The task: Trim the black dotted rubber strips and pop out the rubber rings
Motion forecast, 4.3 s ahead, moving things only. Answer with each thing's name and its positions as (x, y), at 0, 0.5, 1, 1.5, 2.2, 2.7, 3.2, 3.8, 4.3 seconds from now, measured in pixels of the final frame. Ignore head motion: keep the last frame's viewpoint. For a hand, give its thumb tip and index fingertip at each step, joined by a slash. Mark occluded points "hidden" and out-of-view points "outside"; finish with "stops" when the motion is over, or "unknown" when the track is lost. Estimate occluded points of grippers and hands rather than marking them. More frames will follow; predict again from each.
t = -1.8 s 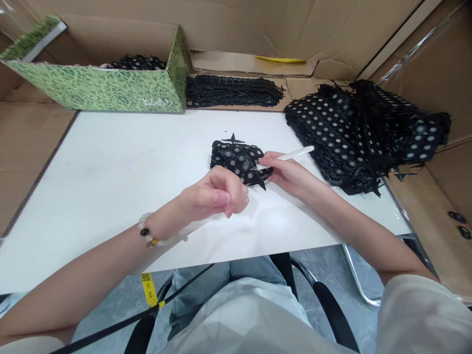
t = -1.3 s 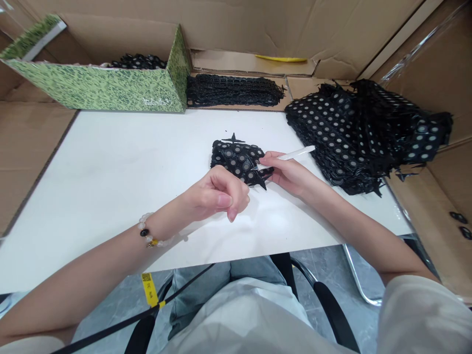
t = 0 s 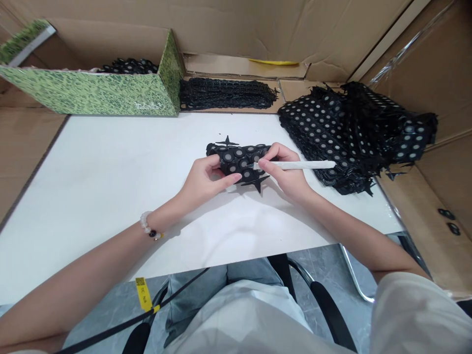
white trimming knife: (296, 164) (296, 173) (287, 181) (286, 183) (293, 181) (293, 178) (285, 189) (290, 188) (300, 166)
left hand: (243, 176)/(236, 171) (243, 173)/(239, 164) (240, 176)/(232, 185) (241, 181)/(222, 194) (239, 173)/(235, 169) (242, 178)/(239, 175) (243, 180)/(241, 177) (245, 175)/(241, 168) (239, 169)/(234, 155)
right hand: (256, 161)/(265, 168) (254, 164)/(261, 170) (247, 173)/(251, 178) (246, 173)/(250, 178) (249, 176)/(255, 179) (249, 174)/(257, 176) (248, 179)/(250, 182) (253, 173)/(254, 176) (256, 158)/(265, 165)

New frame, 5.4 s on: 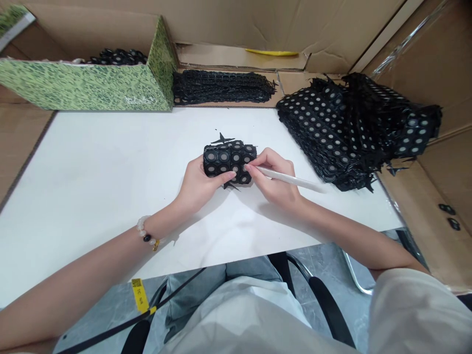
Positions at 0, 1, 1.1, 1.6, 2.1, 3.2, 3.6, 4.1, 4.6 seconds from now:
white trimming knife: (286, 178) (295, 165) (295, 165) (294, 170) (295, 170) (291, 163) (290, 177) (293, 172) (292, 158)
left hand: (238, 174)/(229, 161) (241, 174)/(230, 152) (241, 174)/(231, 154) (240, 172)/(230, 154) (244, 176)/(237, 153) (242, 172)/(236, 153) (242, 173)/(237, 153) (242, 172)/(238, 153) (241, 172)/(233, 155)
right hand: (246, 167)/(253, 173) (250, 159)/(260, 165) (250, 160)/(260, 166) (247, 164)/(258, 169) (250, 159)/(259, 165) (247, 164)/(257, 168) (246, 168)/(253, 173) (251, 159)/(259, 166) (251, 156)/(261, 163)

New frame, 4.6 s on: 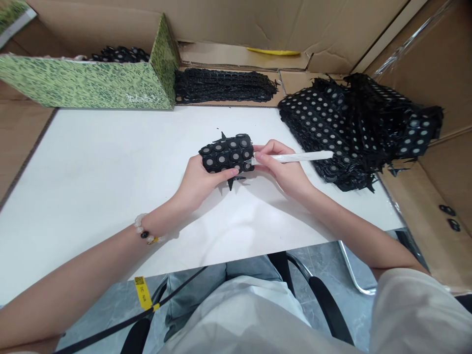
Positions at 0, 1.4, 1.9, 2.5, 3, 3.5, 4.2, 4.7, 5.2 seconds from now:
white trimming knife: (294, 157) (286, 179) (295, 169) (293, 155) (296, 150) (293, 159) (294, 164) (288, 180) (287, 179)
left hand: (242, 171)/(234, 154) (237, 170)/(229, 182) (239, 168)/(228, 176) (240, 171)/(227, 180) (237, 167)/(229, 181) (240, 175)/(231, 188) stops
right hand: (252, 155)/(262, 162) (246, 166)/(253, 172) (252, 156)/(261, 164) (256, 152)/(265, 159) (259, 150)/(268, 157) (251, 159)/(260, 164) (249, 164)/(259, 168) (246, 168)/(251, 173) (247, 167)/(253, 172)

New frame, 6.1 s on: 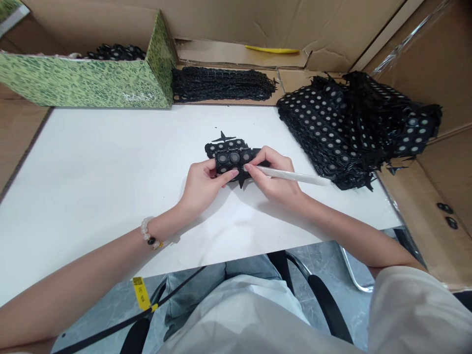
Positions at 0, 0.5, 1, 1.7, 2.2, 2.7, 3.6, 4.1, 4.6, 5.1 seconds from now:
black dotted rubber strip: (234, 159) (234, 158) (234, 157) (234, 157) (233, 157) (235, 156) (241, 185) (200, 219) (145, 194) (138, 195)
white trimming knife: (289, 176) (288, 172) (287, 161) (293, 163) (287, 171) (281, 176) (282, 150) (282, 141) stops
left hand: (238, 172)/(232, 175) (237, 170)/(228, 178) (238, 172)/(232, 177) (238, 171)/(232, 180) (237, 173)/(225, 187) (239, 175)/(225, 190) (239, 189)/(223, 202) (168, 205)/(162, 226) (82, 169)/(71, 178) (211, 188)/(214, 182)
right hand: (246, 166)/(254, 171) (248, 161)/(257, 167) (246, 162)/(256, 165) (247, 158)/(258, 163) (244, 167)/(251, 170) (241, 168)/(247, 172) (263, 144)/(258, 125) (241, 201)/(252, 194) (240, 181)/(233, 176) (235, 180)/(227, 175)

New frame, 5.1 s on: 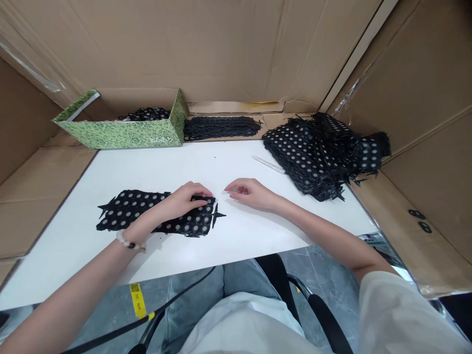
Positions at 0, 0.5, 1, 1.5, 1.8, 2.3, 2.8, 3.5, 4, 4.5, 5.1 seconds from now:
black dotted rubber strip: (156, 209) (163, 205) (162, 206) (160, 207) (161, 206) (174, 203) (169, 201) (175, 203) (175, 203) (174, 205) (177, 202)
small black rubber ring: hidden hidden hidden hidden hidden hidden hidden (182, 169) (172, 166) stops
left hand: (211, 204)/(214, 200) (210, 186)/(204, 183) (197, 175)/(189, 169) (213, 191)/(202, 200) (205, 184)/(201, 197) (181, 165)/(189, 169) (213, 190)/(199, 197) (184, 174)/(190, 175) (181, 172)/(174, 165) (208, 188)/(195, 195) (175, 169)/(171, 177)
right hand: (230, 196)/(225, 194) (208, 184)/(214, 183) (209, 184)/(215, 183) (205, 186)/(209, 188) (205, 184)/(212, 187) (209, 180)/(214, 175) (206, 188)/(211, 190) (209, 187)/(208, 183) (211, 188)/(208, 186) stops

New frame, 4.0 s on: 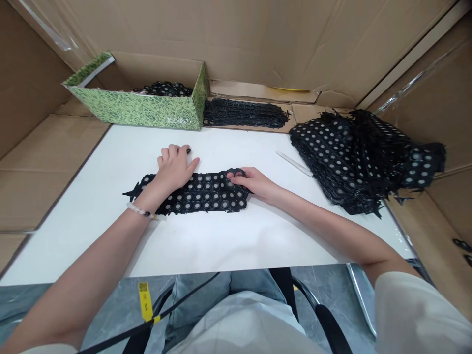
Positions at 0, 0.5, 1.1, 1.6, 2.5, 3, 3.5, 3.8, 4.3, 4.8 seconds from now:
black dotted rubber strip: (190, 193) (188, 195) (192, 192) (190, 197) (199, 197) (200, 202) (203, 197) (204, 199) (210, 205) (210, 199)
left hand: (196, 158)/(188, 149) (226, 181)/(211, 187) (192, 154)/(187, 163) (221, 178)/(212, 187) (208, 168)/(196, 175) (224, 188)/(213, 194) unknown
right hand: (229, 181)/(226, 178) (227, 183)/(226, 182) (230, 182)/(227, 181) (231, 185)/(227, 183) (226, 189)/(226, 186) (225, 193)/(223, 189) (232, 191)/(226, 190) (227, 189)/(227, 190) (226, 193)/(220, 189) (227, 188)/(230, 189)

